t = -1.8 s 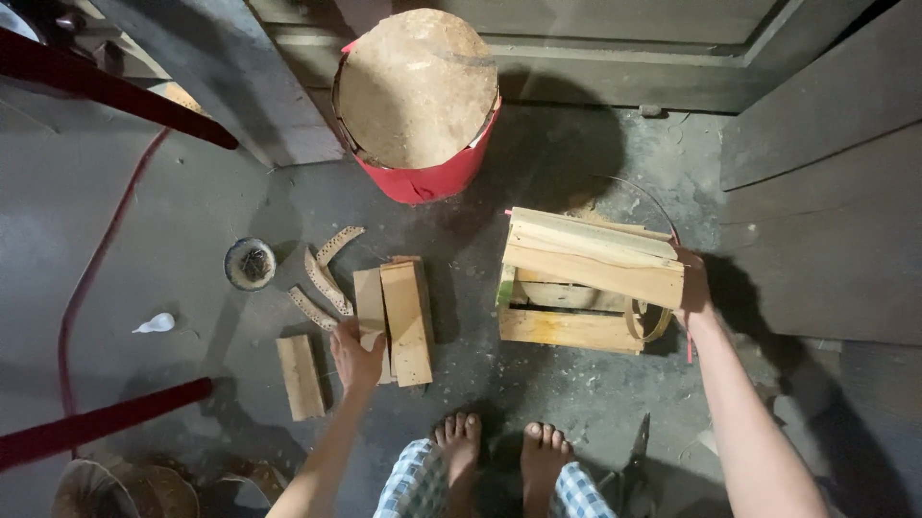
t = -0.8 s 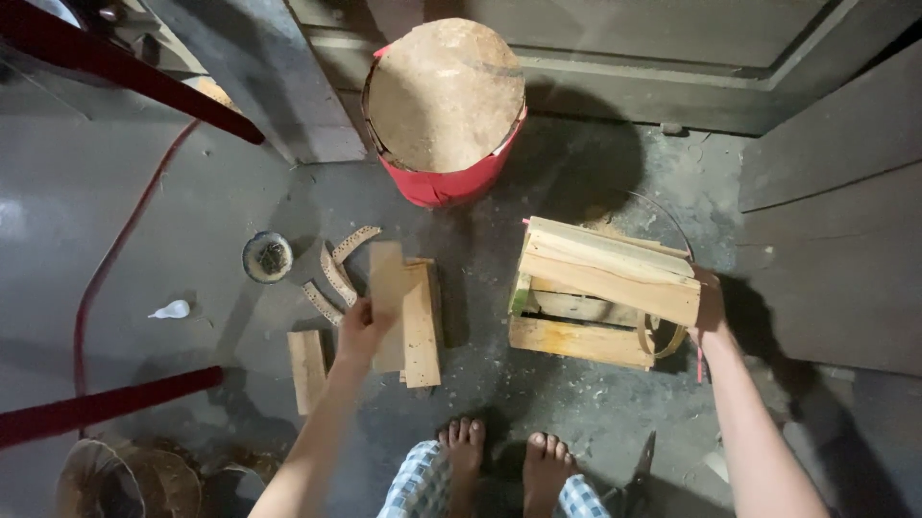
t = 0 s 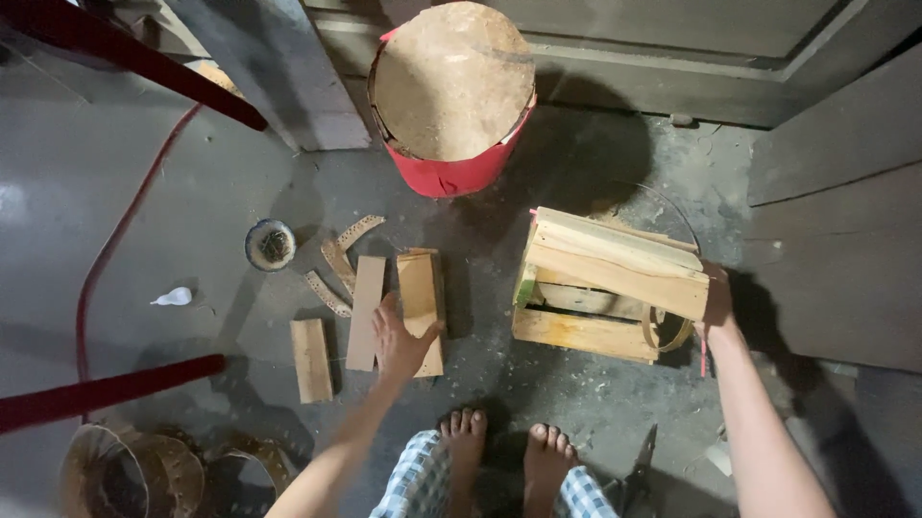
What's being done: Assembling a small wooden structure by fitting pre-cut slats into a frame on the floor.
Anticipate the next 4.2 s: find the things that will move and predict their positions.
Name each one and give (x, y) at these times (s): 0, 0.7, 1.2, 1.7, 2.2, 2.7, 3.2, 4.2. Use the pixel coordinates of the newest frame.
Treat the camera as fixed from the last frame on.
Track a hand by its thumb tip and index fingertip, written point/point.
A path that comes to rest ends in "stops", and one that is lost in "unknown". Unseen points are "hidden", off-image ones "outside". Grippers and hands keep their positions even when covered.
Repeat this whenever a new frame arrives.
wide orange-tan slat: (419, 312) (370, 302) (395, 297) stops
narrow dark grey slat: hidden (425, 308) (424, 300) (365, 293) (362, 305) stops
tan slat with a line across one end: hidden (420, 320) (420, 320) (420, 320) (421, 294) (424, 309) (430, 305) (403, 303)
left hand: (438, 323)/(394, 295) (393, 326)/(356, 294) (439, 327)/(406, 286) (386, 320)/(353, 281) (429, 328)/(402, 293) (413, 318)/(419, 293) (417, 320)/(423, 297) (410, 331)/(388, 293)

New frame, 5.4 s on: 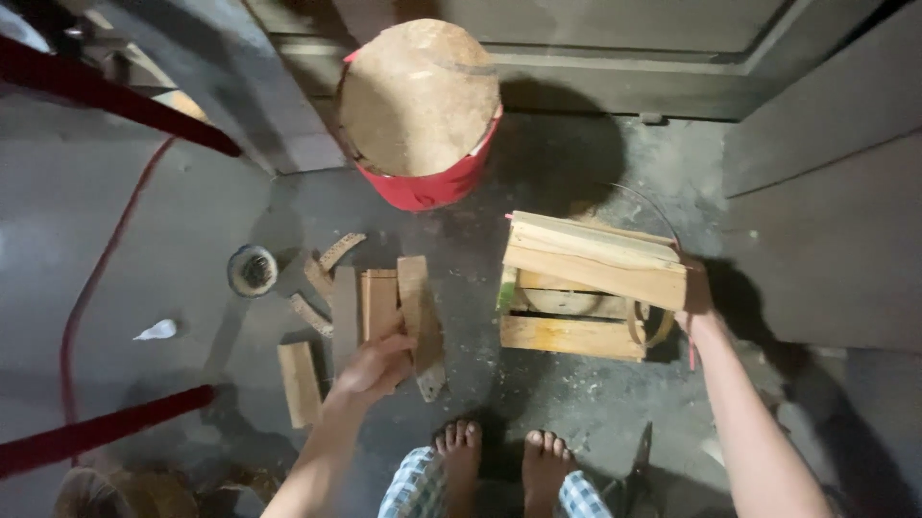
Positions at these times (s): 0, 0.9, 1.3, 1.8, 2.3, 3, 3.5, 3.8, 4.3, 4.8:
half-built wooden slat drum frame with hoops: (595, 265) (583, 253) (586, 247) (599, 247) (582, 258) (567, 255) (567, 254) (573, 252) (577, 253) (584, 252)
weathered slat with a pointed end: (421, 328) (419, 338) (413, 343) (456, 345) stops
left hand: (408, 347)/(420, 315) (412, 338)/(400, 319) (405, 343)/(403, 324) (489, 244)/(484, 233) (497, 242)/(508, 232) (504, 265)/(502, 256) (503, 269)/(503, 256) (511, 270)/(509, 260) (516, 270)/(513, 261) (526, 271)/(522, 263)
right hand: (672, 245)/(659, 244) (660, 250)/(651, 250) (651, 258)/(649, 251) (633, 263)/(632, 258) (623, 273)/(620, 265) (626, 281)/(625, 277) (627, 273)/(628, 277) (629, 274)/(632, 279) (632, 273)/(638, 278) (637, 272)/(639, 271)

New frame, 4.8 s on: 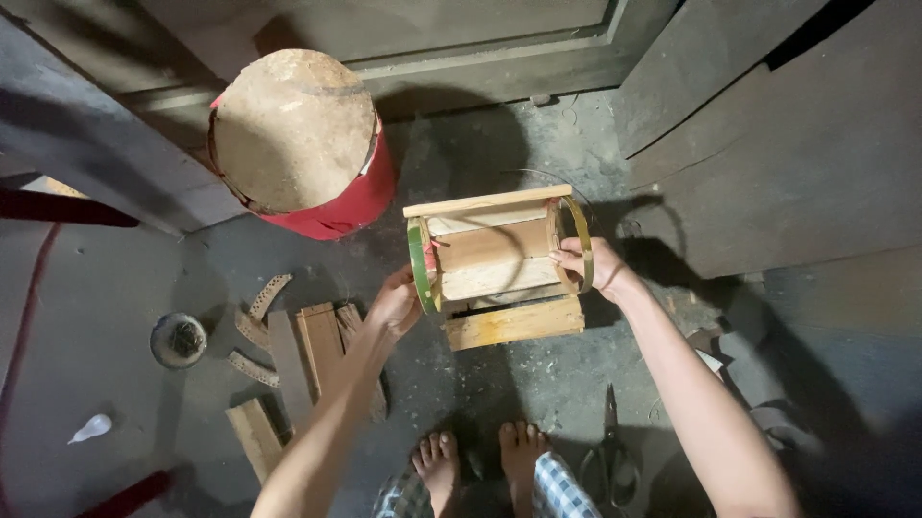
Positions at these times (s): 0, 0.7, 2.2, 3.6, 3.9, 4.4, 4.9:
left hand: (441, 275)/(436, 267) (442, 283)/(440, 265) (444, 279)/(447, 272) (389, 317)/(388, 303) (393, 393)/(384, 373) (327, 387)/(287, 365) (308, 380)/(261, 362)
right hand: (549, 253)/(553, 252) (557, 254)/(563, 244) (566, 250)/(573, 233) (601, 257)/(595, 250) (609, 282)/(603, 271) (627, 310)/(623, 300) (626, 311)/(621, 300)

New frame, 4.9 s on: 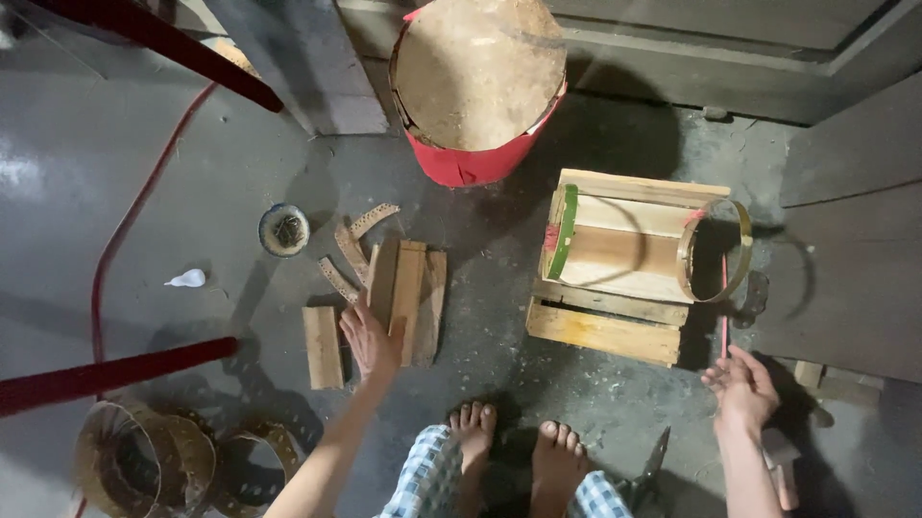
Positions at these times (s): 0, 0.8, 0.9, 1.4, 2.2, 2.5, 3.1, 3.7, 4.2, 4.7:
wide orange-tan slat: hidden (377, 294) (418, 302) (429, 310) stops
narrow dark grey slat: (382, 288) (387, 298) (403, 299) (418, 302) stops
small white printed paper: (790, 458) (790, 458) (790, 458) (790, 458) (790, 458) (790, 458) (790, 458) (790, 458) (773, 454) (822, 426)
left hand: (400, 320)/(366, 290) (383, 319)/(366, 296) (406, 325)/(388, 300) (400, 367)/(384, 339) (498, 425)/(486, 399) (505, 427)/(498, 405) (502, 432)/(501, 410) (544, 407)/(538, 404) (537, 408)/(533, 401) (536, 413)/(538, 394)
right hand: (736, 360)/(735, 347) (735, 363)/(734, 349) (734, 359)/(733, 345) (766, 367)/(772, 351) outside outside outside outside (765, 460)/(773, 467) (826, 453)/(827, 443)

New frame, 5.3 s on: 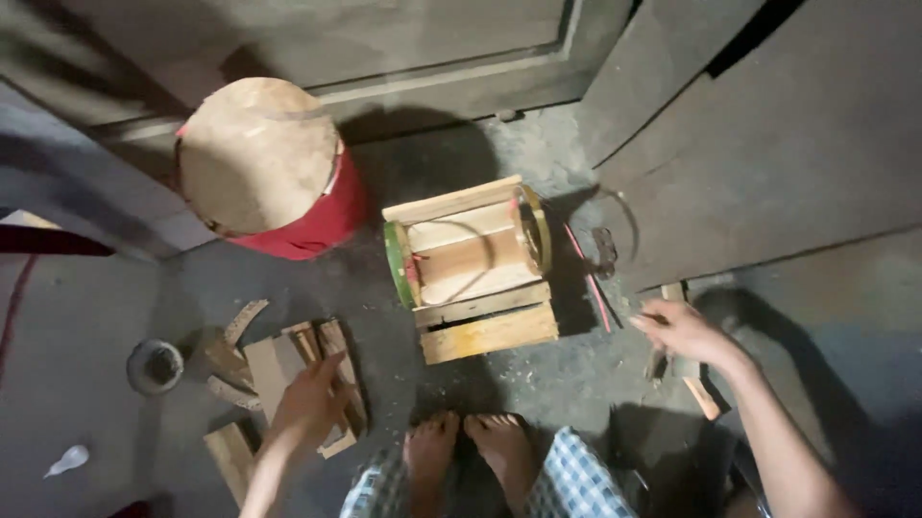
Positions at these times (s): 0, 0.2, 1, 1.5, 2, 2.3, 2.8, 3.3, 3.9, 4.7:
left hand: (448, 429)/(448, 415) (358, 305)/(362, 272) (392, 247)/(391, 233) (393, 257)/(398, 248) (403, 263)/(408, 250) (411, 263)/(408, 250) (408, 261)/(406, 250) (407, 262)/(405, 250) (406, 256)/(402, 241) (403, 243)/(400, 230)
right hand: (642, 323)/(651, 334) (585, 229)/(581, 230) (526, 223)/(527, 204) (523, 226)/(520, 210) (526, 226)/(521, 212) (528, 230)/(525, 215) (529, 233)/(527, 217) (529, 234)/(526, 219) (531, 233)/(526, 217) (523, 227)/(529, 217)

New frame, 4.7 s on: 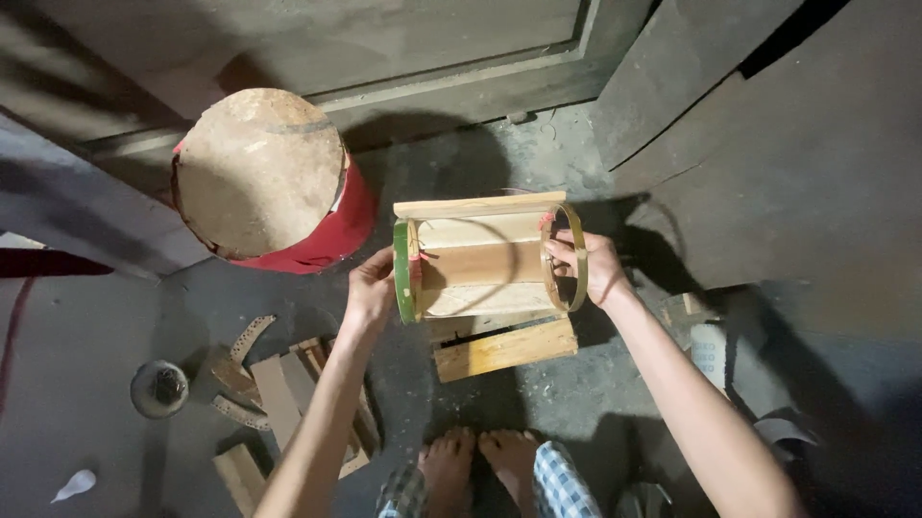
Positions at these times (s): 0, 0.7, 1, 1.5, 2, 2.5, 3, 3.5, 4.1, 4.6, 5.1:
half-built wooden slat drum frame with hoops: (486, 258) (485, 259) (492, 259) (500, 255) (480, 234) (494, 229) (483, 251) (484, 265) (489, 264) (505, 255) (509, 259)
left hand: (418, 263)/(415, 249) (411, 270)/(413, 256) (412, 273)/(414, 260) (389, 298)/(390, 277) (219, 385)/(214, 369) (416, 262)/(413, 248) (427, 297)/(412, 266) (428, 301)/(409, 262) (413, 291)/(393, 257) (241, 364)/(235, 340) (151, 383)/(127, 374)
right hand: (545, 246)/(551, 235) (540, 242)/(547, 233) (538, 245)/(546, 235) (558, 251)/(555, 242) (554, 242)/(549, 223) (552, 240)/(553, 218) (549, 268)/(552, 255) (547, 278)/(557, 263) (545, 269)/(552, 251) (553, 277)/(552, 254) (549, 277)/(547, 256)

